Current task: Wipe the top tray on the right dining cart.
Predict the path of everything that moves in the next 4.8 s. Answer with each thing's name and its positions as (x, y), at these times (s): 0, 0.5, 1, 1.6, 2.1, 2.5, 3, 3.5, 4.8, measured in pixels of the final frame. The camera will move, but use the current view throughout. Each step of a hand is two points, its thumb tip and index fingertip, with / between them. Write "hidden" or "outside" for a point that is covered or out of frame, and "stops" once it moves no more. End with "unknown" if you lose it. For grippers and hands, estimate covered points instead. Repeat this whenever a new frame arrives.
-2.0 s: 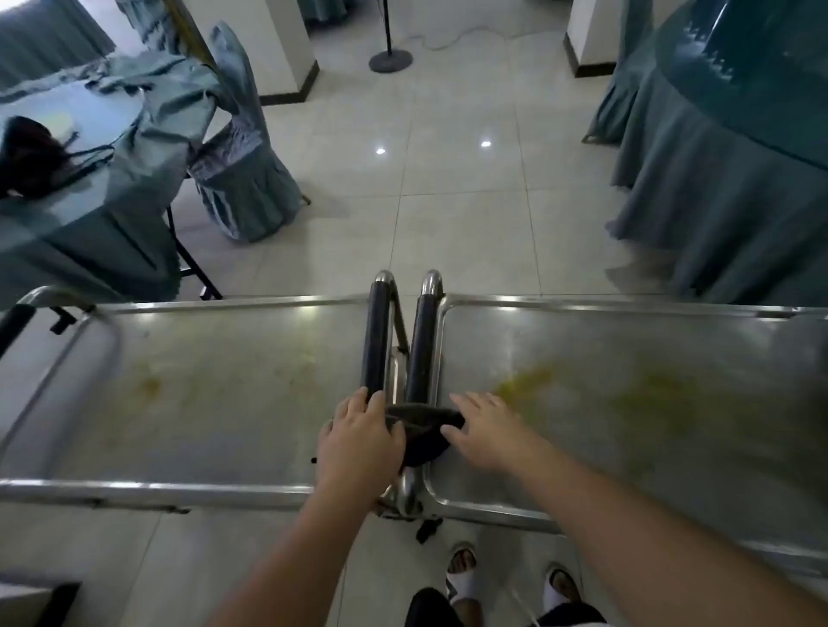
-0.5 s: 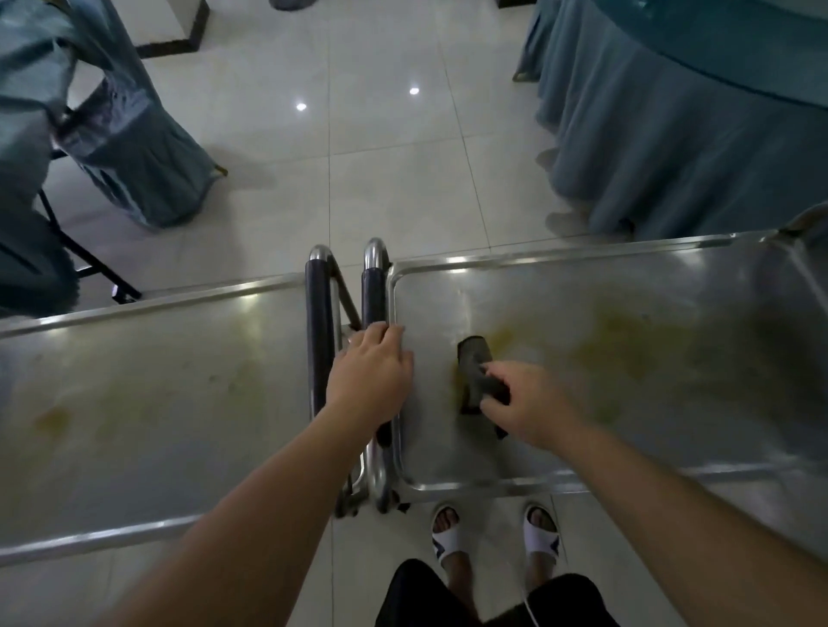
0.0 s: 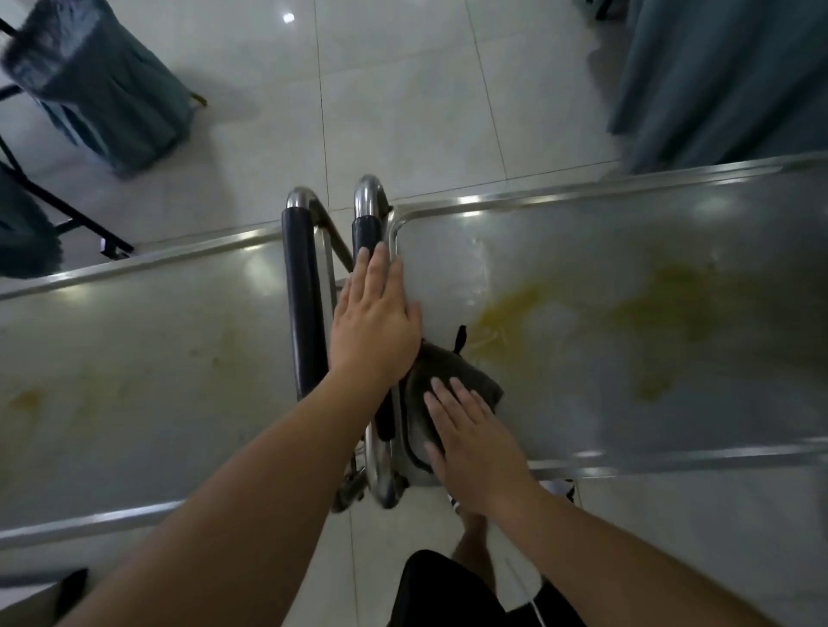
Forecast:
dark grey cleaning cloth: (446, 394) (452, 364) (438, 257) (468, 418) (512, 238) (550, 433) (567, 271) (637, 419) (664, 417)
left hand: (413, 295)/(392, 251) (404, 288)/(376, 246) (406, 285)/(376, 245) (412, 290)/(387, 249) (414, 288)/(378, 251) (418, 287)/(386, 250) (417, 289)/(392, 258) (416, 289)/(392, 255) (409, 284)/(383, 253)
right hand: (429, 438)/(432, 392) (411, 397)/(404, 353) (411, 271)/(403, 242) (461, 442)/(434, 411) (493, 238)/(477, 211) (537, 446)/(509, 409) (556, 270)/(532, 243) (623, 424)/(592, 387) (646, 423)/(630, 379)

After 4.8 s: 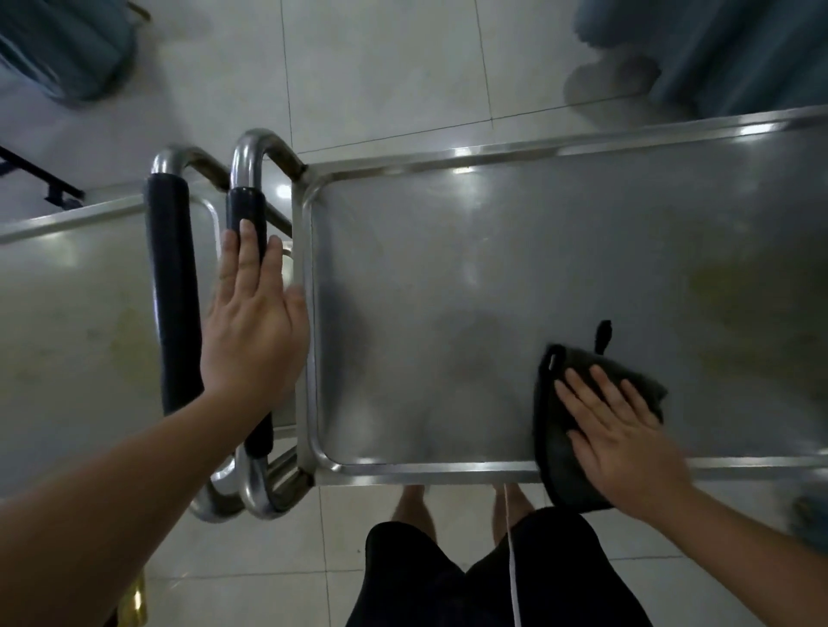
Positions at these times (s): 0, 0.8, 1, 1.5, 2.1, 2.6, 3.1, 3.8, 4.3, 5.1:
dark grey cleaning cloth: (595, 420) (600, 386) (463, 349) (520, 287) (343, 264) (594, 192) (372, 233) (347, 281) (614, 287) (500, 423)
right hand: (574, 426)/(564, 378) (580, 375)/(619, 339) (445, 339)/(484, 301) (493, 292)/(510, 242) (306, 286)/(315, 239) (578, 177)/(633, 164) (348, 234)/(343, 186) (312, 296)/(315, 250) (585, 287)/(597, 242) (484, 446)/(467, 395)

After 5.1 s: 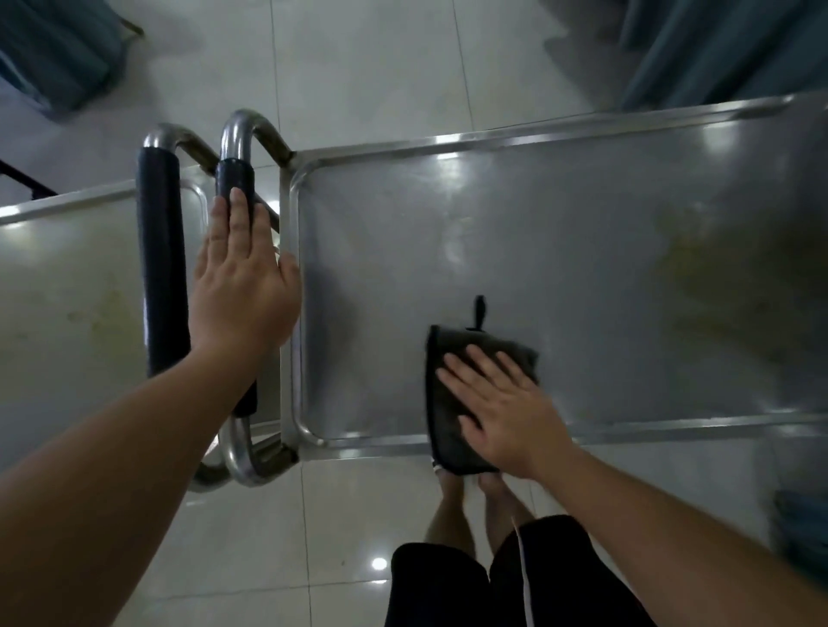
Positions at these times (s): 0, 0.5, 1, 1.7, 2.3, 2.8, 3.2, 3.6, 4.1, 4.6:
dark grey cleaning cloth: (479, 394) (635, 383) (632, 383) outside (704, 272) (620, 217) (814, 174) (597, 157) (723, 139) outside
left hand: (286, 247)/(251, 199) (316, 270)/(305, 216) (522, 311)/(507, 272) (544, 301)/(522, 259) stops
right hand: (464, 417)/(447, 368) (614, 391)/(607, 342) (612, 390)/(607, 341) outside (672, 278)/(680, 230) (590, 221)/(613, 175) (780, 168)/(805, 132) (572, 156)/(603, 115) (698, 134)/(709, 87) outside

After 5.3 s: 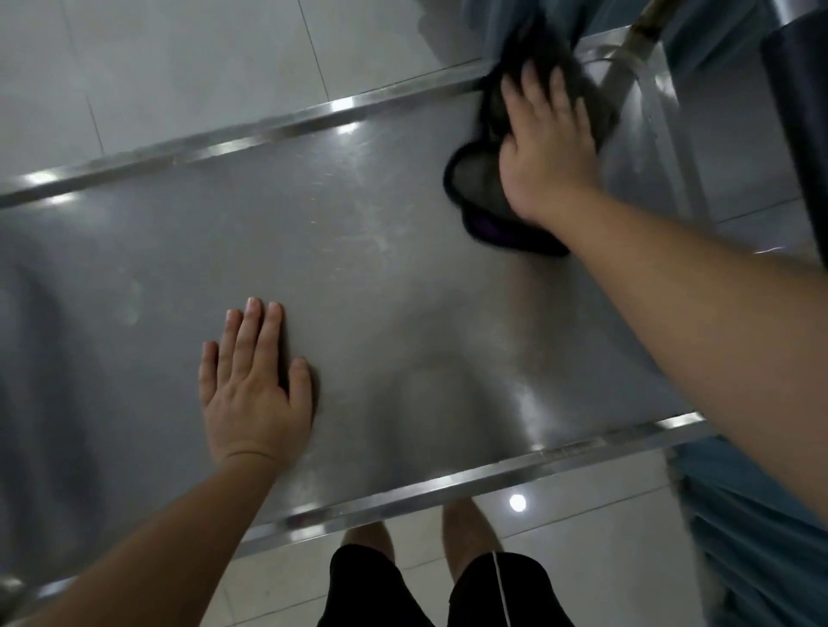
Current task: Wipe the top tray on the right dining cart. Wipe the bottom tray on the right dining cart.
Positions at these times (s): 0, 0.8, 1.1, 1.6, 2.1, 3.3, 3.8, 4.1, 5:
dark grey cleaning cloth: (530, 149) (428, 138) (468, 386) (363, 163) (402, 448) (296, 462) (273, 515) outside outside
left hand: (294, 358)/(264, 305) (293, 360)/(263, 307) (297, 365)/(268, 311) (295, 363)/(267, 310) (296, 370)/(270, 310) (183, 418)/(163, 361) (159, 505)/(160, 430) outside/(169, 594) outside
right hand: (505, 138)/(507, 81) (376, 117)/(400, 60) (433, 409)/(440, 348) (316, 179)/(335, 120) (377, 488)/(358, 427) (271, 490)/(265, 435) (267, 535)/(270, 525) outside/(290, 590) outside

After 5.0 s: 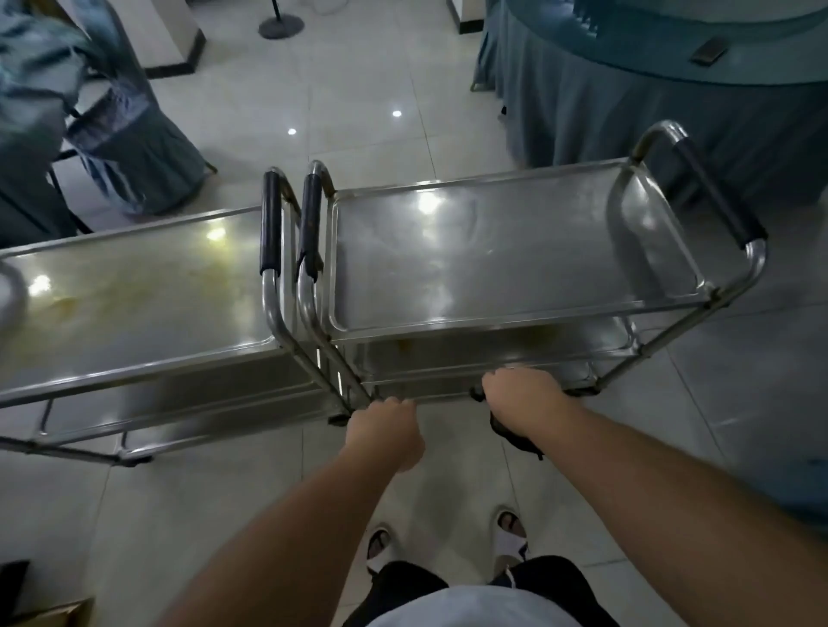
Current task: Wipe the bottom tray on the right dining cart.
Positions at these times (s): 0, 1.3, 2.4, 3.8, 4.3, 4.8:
dark grey cleaning cloth: (512, 430) (421, 405) (402, 352) (460, 330) (398, 326) (454, 331)
left hand: (404, 431)/(405, 406) (370, 412)/(363, 402) (350, 357)/(352, 366) stops
right hand: (507, 402)/(498, 388) (403, 378)/(409, 378) (392, 363)/(393, 346) (442, 326)/(453, 316) (381, 334)/(384, 318) (435, 330)/(443, 321)

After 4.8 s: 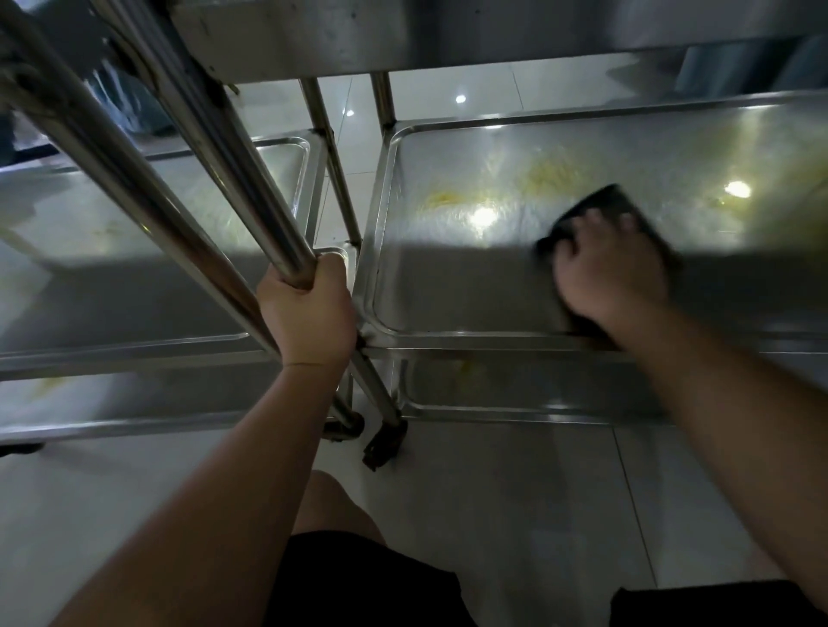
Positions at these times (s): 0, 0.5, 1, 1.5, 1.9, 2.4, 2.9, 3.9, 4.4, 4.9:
dark grey cleaning cloth: (608, 248) (462, 292) (407, 252) (485, 292) (674, 291) (676, 287) outside (764, 243) outside (808, 231)
left hand: (329, 256)/(329, 289) (336, 263)/(332, 295) (329, 262)/(329, 293) (334, 265)/(332, 293) (328, 264)/(332, 288) (519, 373)/(508, 359) (646, 285)/(605, 254) (647, 290)/(604, 252) (651, 287)/(603, 250) (646, 293)/(598, 252)
right hand: (562, 238)/(573, 230) (427, 310)/(423, 274) (364, 247)/(374, 222) (452, 322)/(444, 290) (651, 309)/(635, 285) (654, 310)/(629, 282) outside/(807, 270) (733, 256)/(711, 226) (806, 237)/(791, 217) (777, 224)/(753, 206)

